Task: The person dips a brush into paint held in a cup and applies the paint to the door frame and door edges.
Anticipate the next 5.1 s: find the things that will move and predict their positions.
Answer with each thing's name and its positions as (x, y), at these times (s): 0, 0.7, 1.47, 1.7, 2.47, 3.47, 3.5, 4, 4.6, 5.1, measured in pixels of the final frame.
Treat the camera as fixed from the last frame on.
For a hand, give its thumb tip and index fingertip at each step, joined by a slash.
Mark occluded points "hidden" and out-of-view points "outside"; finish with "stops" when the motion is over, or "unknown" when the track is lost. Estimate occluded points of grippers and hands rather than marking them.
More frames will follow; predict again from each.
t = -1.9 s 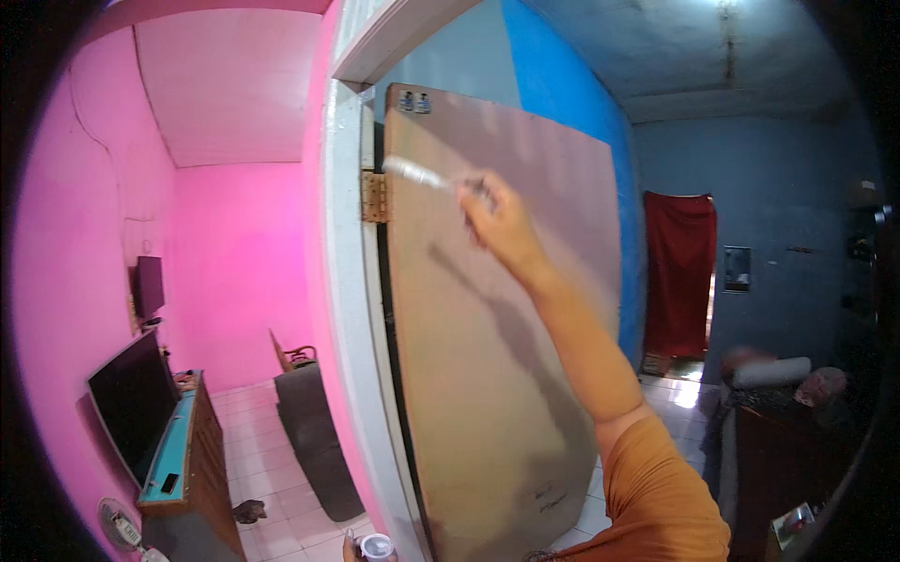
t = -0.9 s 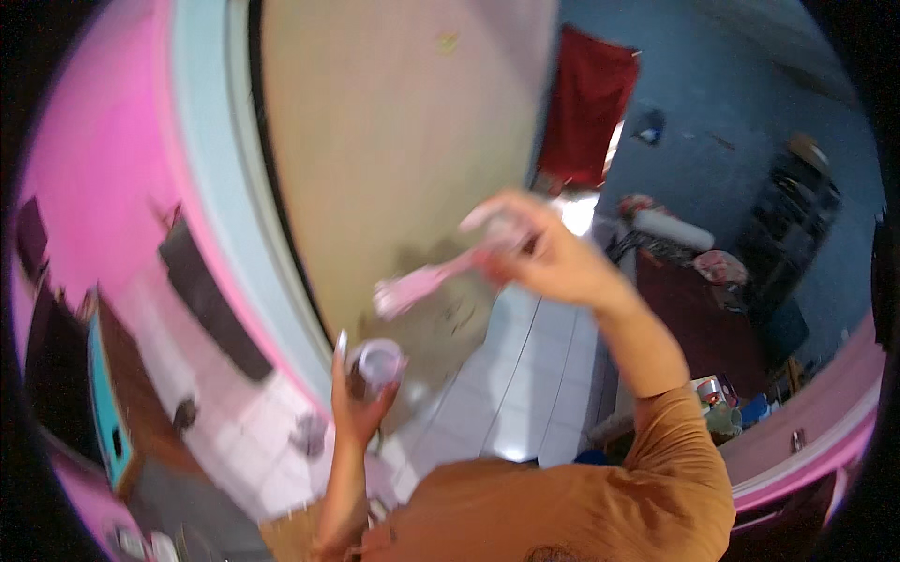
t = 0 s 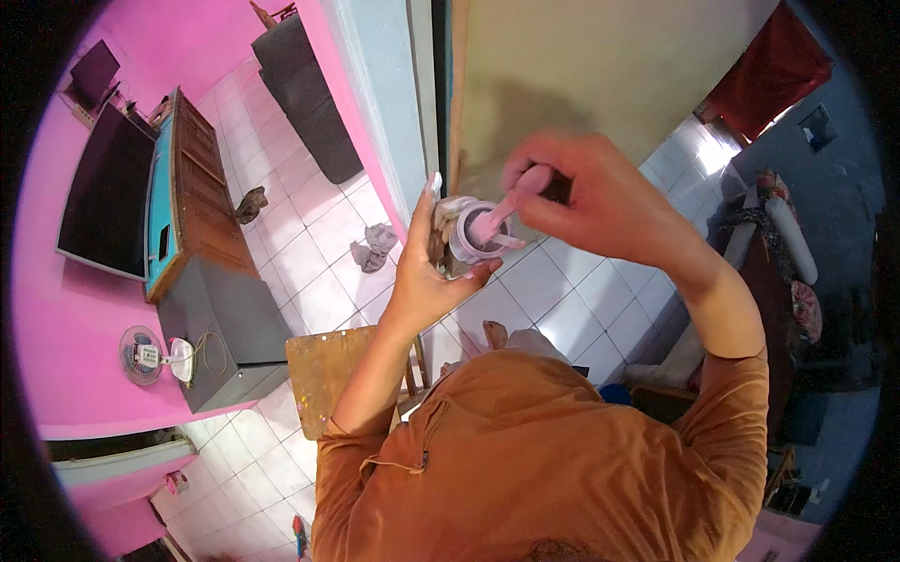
paintbrush: (506, 205) (475, 175) (525, 280) (546, 314) (475, 332) hidden hidden hidden hidden hidden
small plastic paint cup: (478, 232) (427, 232) (481, 340) (513, 370) (576, 413) (586, 441) (585, 443) (567, 450) (587, 455) (596, 459)
left hand: (493, 266)/(433, 175) (460, 247)/(371, 202) (509, 328)/(421, 360) (542, 353)/(461, 416) (600, 382)/(530, 491) (593, 413)/(572, 483) (590, 416)/(572, 485) (571, 432)/(563, 495) (593, 436)/(585, 496) (604, 437)/(593, 495)
right hand: (526, 195)/(523, 187) (498, 153)/(479, 148) (531, 242)/(505, 233) (539, 275)/(522, 266) (456, 211)/(460, 224) unknown

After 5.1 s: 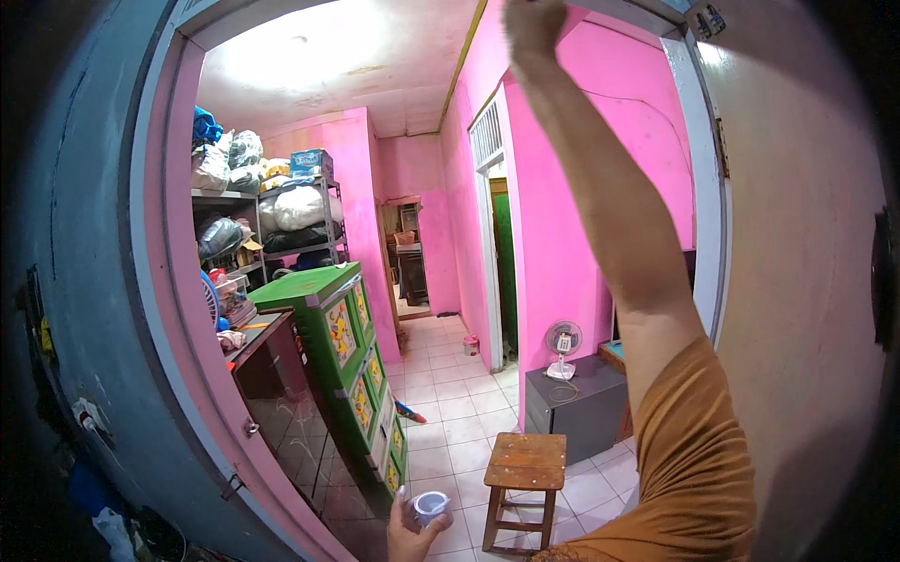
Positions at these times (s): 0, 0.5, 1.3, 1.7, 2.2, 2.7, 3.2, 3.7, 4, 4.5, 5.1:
paintbrush: hidden outside outside (585, 6) (627, 21) (661, 37) (644, 28) (624, 18) outside (346, 372) (376, 515)
small plastic paint cup: (430, 509) (426, 520) (407, 530) (387, 541) (404, 532) (457, 512) (477, 501) (471, 507) (437, 524) (387, 539) (386, 536)
left hand: (440, 521)/(407, 493) (434, 532)/(402, 504) (411, 543)/(378, 514) (401, 549)/(366, 519) (417, 540)/(384, 509) (464, 522)/(434, 496) (488, 508)/(454, 484) (478, 515)/(462, 498) (448, 535)/(424, 512) (407, 557)/(358, 518) (403, 554)/(349, 508)
right hand: outside outside outside outside outside (667, 35)/(651, 37) (641, 18)/(626, 19) (614, 11)/(600, 11) outside (400, 344)/(382, 340) (411, 493)/(389, 496)

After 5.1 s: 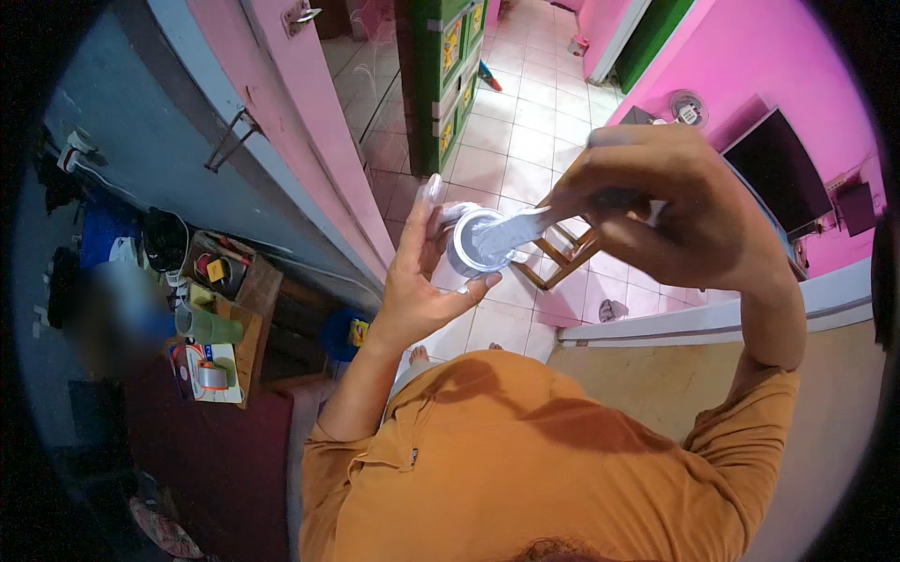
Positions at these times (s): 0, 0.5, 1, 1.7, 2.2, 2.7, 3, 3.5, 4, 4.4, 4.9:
paintbrush: (527, 225) (508, 238) (548, 199) (545, 167) (577, 54) hidden hidden hidden hidden hidden hidden
small plastic paint cup: (481, 242) (482, 246) (482, 227) (478, 210) (456, 199) (434, 250) (412, 254) (391, 264) (380, 268) (392, 266) (377, 275)
left hand: (493, 280)/(438, 177) (496, 278)/(440, 185) (497, 260)/(440, 170) (495, 246)/(428, 149) (475, 238)/(405, 142) (454, 280)/(397, 198) (433, 283)/(375, 206) (406, 283)/(358, 220) (397, 292)/(350, 222) (403, 286)/(368, 220) (393, 297)/(367, 227)
right hand: (617, 214)/(577, 200) (553, 240)/(543, 224) (607, 191)/(588, 179) (610, 143)/(603, 168) (663, 60)/(649, 82) unknown

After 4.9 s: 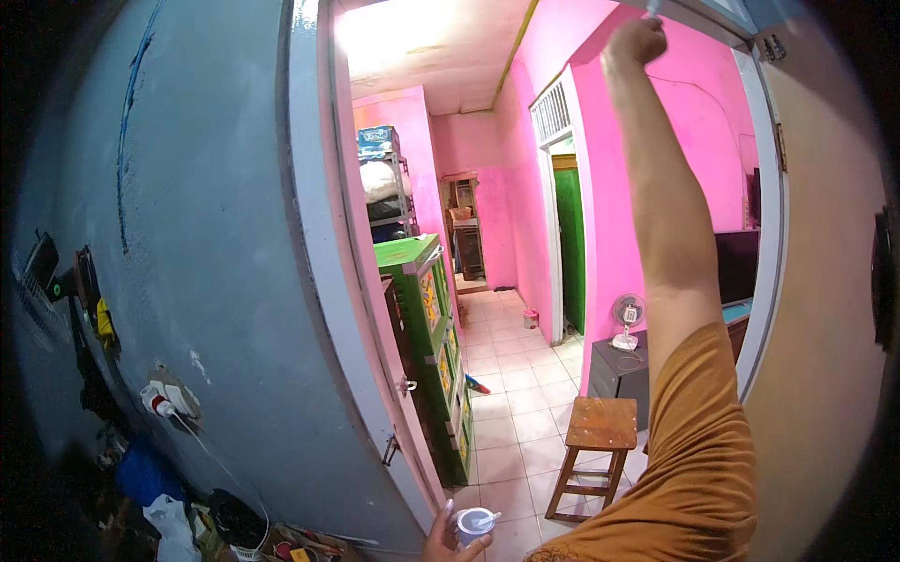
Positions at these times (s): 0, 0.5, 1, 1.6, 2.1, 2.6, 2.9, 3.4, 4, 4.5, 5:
paintbrush: (652, 10) hidden hidden (742, 44) hidden hidden hidden (763, 53) hidden hidden hidden
small plastic paint cup: (474, 527) (465, 527) (485, 517) (555, 486) (564, 484) (553, 484) (576, 473) (590, 469) (526, 508) (476, 538) (471, 539)
left hand: (489, 537)/(458, 501) (474, 539)/(441, 507) (500, 527)/(467, 493) (560, 494)/(538, 462) (574, 496)/(548, 463) (556, 491)/(536, 463) (584, 484)/(563, 453) (597, 479)/(576, 450) (540, 518)/(510, 490) (492, 547)/(455, 518) (487, 549)/(454, 518)
right hand: (660, 16)/(642, 15) outside outside (733, 28)/(720, 32) (689, 4)/(675, 3) outside (740, 30)/(727, 28) (761, 45)/(751, 44) outside outside outside

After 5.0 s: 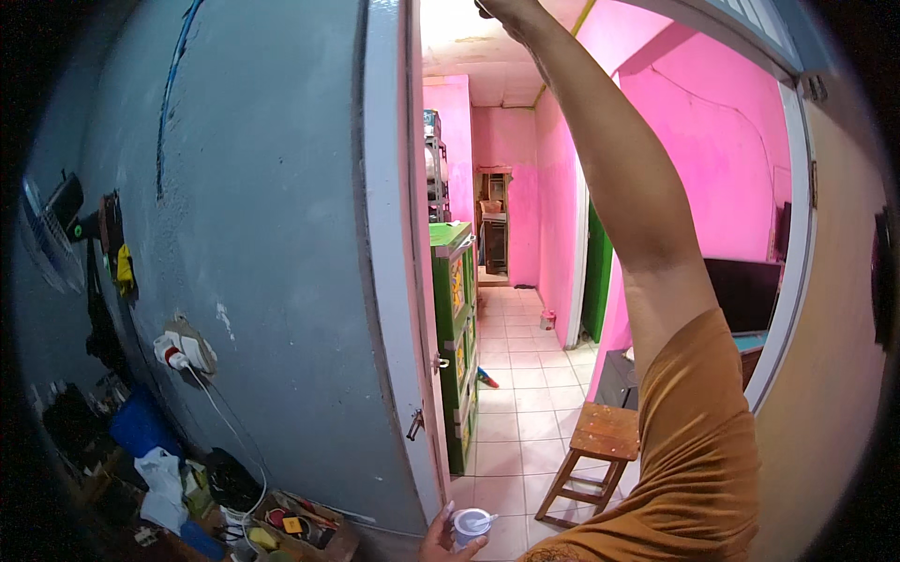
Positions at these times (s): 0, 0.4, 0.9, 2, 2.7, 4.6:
paintbrush: hidden hidden hidden (793, 84) (803, 90) (736, 292)
small plastic paint cup: (471, 527) (468, 526) (483, 523) (564, 491) (611, 476) (584, 502)
left hand: (486, 539)/(456, 504) (486, 536)/(454, 504) (492, 530)/(468, 501) (572, 504)/(557, 470) (615, 487)/(605, 459) (589, 517)/(576, 480)
right hand: outside outside outside (799, 81)/(787, 81) (803, 89)/(803, 88) (743, 308)/(733, 300)

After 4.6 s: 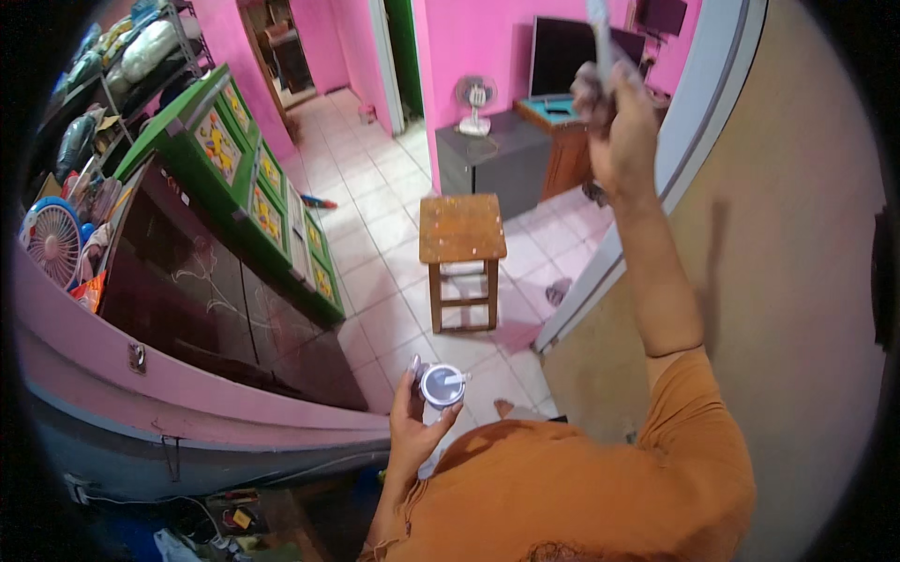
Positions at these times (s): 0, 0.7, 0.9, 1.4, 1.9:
paintbrush: (602, 39) (548, 283) (544, 275) (519, 258) (522, 252)
small plastic paint cup: (442, 386) (408, 300) (405, 262) (386, 222) (360, 186)
left hand: (457, 404)/(418, 361) (421, 316)/(385, 279) (419, 278)/(385, 243) (395, 232)/(372, 209) (361, 195)/(354, 177)
right hand: (622, 68)/(598, 53) (543, 294)/(549, 297) (530, 286)/(541, 293) (499, 252)/(520, 258) (507, 251)/(512, 258)

